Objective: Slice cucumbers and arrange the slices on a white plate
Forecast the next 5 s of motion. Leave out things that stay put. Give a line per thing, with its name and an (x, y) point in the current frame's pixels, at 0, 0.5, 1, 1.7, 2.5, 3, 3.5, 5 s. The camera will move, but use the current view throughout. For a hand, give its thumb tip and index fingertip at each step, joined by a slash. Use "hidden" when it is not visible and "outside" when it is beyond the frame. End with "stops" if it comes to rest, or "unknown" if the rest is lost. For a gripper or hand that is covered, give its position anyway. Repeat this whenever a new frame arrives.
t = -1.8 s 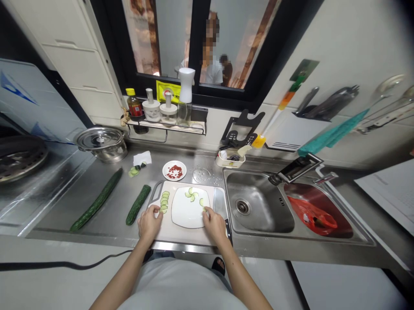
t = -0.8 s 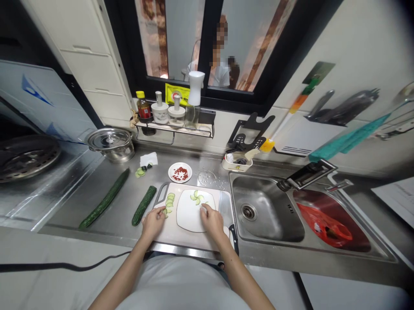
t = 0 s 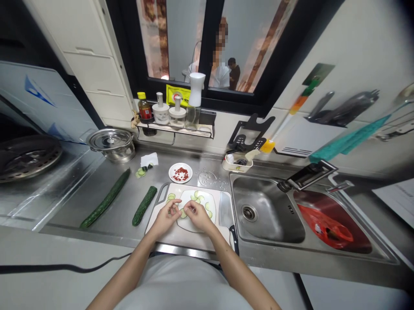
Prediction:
thin cucumber slice: (182, 213) (185, 212) (187, 212) (198, 205) (207, 207) (208, 208) stops
left hand: (182, 210)/(181, 202) (184, 206)/(185, 203) (188, 208)/(185, 200) (196, 208)/(195, 204) (204, 209)/(205, 208) stops
right hand: (185, 208)/(185, 210) (187, 207)/(187, 210) (189, 208)/(188, 211) (200, 206)/(200, 207) (211, 207)/(210, 208) (213, 205)/(213, 204) (213, 212)/(214, 214) (216, 208)/(215, 208)

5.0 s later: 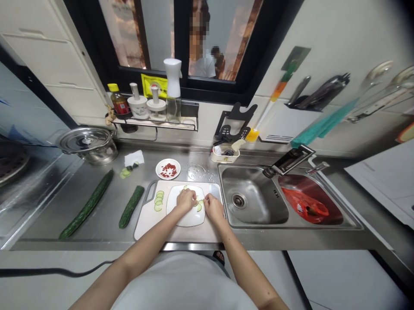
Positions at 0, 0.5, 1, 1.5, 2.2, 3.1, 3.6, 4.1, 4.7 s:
thin cucumber slice: (158, 208) (158, 208) (158, 208) (158, 208) (158, 208) (158, 208) (158, 207) (169, 205) (179, 200)
left hand: (197, 201)/(195, 200) (197, 202)/(194, 201) (196, 202)/(194, 202) (196, 201)/(193, 201) (196, 201)/(194, 203) (155, 208)/(151, 206) (156, 206)/(155, 206) (169, 202)/(166, 205) (179, 197)/(177, 198)
right hand: (206, 200)/(205, 200) (207, 199)/(206, 201) (206, 199)/(206, 201) (205, 200)/(205, 201) (205, 199)/(205, 200) (207, 205)/(204, 205) (207, 207)/(204, 208) (188, 202)/(184, 199) (185, 197)/(182, 198)

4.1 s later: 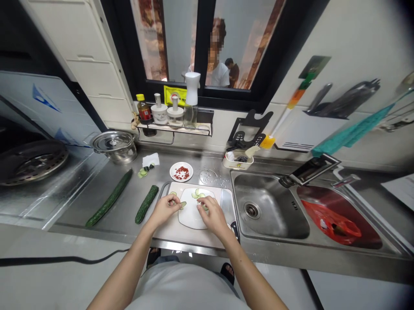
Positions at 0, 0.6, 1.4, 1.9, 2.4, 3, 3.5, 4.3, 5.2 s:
thin cucumber slice: (182, 205) (193, 201) (197, 200) (197, 216) (194, 217) (194, 217) (195, 217) (194, 215) (195, 220)
left hand: (182, 203)/(179, 205) (193, 198)/(190, 199) (198, 202)/(194, 192) (197, 216)/(195, 207) (190, 217)/(194, 211) (191, 216)/(194, 213) (192, 217)/(194, 213) (192, 217)/(194, 213) (178, 204)/(177, 201)
right hand: (200, 205)/(197, 202) (198, 199)/(195, 200) (200, 204)/(197, 204) (200, 216)/(197, 217) (200, 219)/(197, 222) (198, 222)/(197, 225) (199, 222)/(197, 225) (199, 222)/(195, 221) (202, 218)/(199, 212)

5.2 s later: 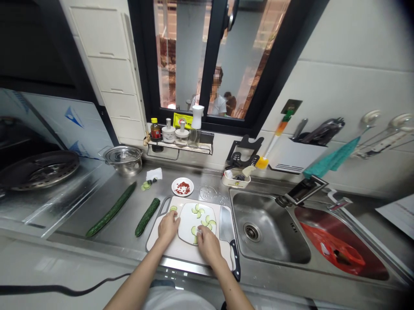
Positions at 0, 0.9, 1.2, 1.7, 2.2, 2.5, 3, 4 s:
thin cucumber slice: hidden hidden (187, 211) (192, 207) (193, 208) (191, 207) stops
right hand: (201, 233)/(198, 227) (200, 229)/(197, 226) (196, 211)/(194, 208) (195, 203)/(193, 206) (196, 206)/(194, 210) (196, 208)/(194, 212) (195, 210)/(195, 214) (197, 212)/(196, 214)

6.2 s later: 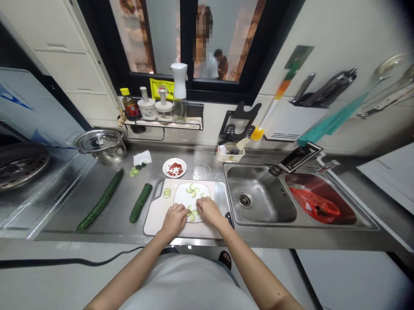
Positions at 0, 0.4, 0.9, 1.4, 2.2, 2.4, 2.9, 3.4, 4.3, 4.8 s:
left hand: (184, 215)/(190, 213) (185, 216)/(191, 215) (186, 216)/(189, 216) (186, 216)/(190, 216) (186, 216)/(189, 216) (186, 216)/(189, 216) (184, 212)/(189, 212) (185, 212)/(189, 212) (164, 196)/(162, 193) (165, 195)/(164, 194)
right hand: (199, 207)/(198, 207) (198, 210)/(196, 212) (198, 210)/(196, 211) (195, 209)/(191, 209) (197, 209)/(196, 211) (197, 209)/(195, 211) (196, 214)/(195, 217) (195, 216)/(194, 218) (213, 209)/(208, 208) (212, 209)/(207, 209)

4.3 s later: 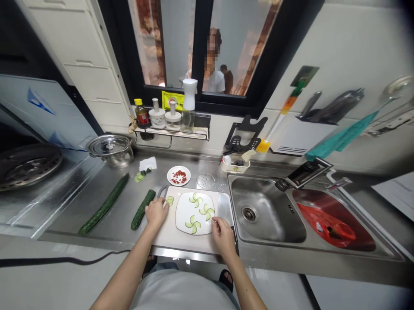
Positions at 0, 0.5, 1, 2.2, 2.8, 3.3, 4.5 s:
thin cucumber slice: (169, 202) (170, 201) (171, 200) (189, 196) (188, 199) (185, 196) (184, 206)
left hand: (166, 204)/(164, 201) (167, 203)/(166, 201) (171, 199)/(170, 200) (183, 195)/(186, 195) (187, 197)/(185, 188) (186, 196)/(183, 184) (182, 203)/(184, 194)
right hand: (215, 222)/(210, 220) (215, 222)/(209, 221) (213, 220)/(208, 219) (193, 192)/(191, 195) (190, 198)/(189, 202) (190, 199)/(189, 203) (187, 206)/(185, 210)

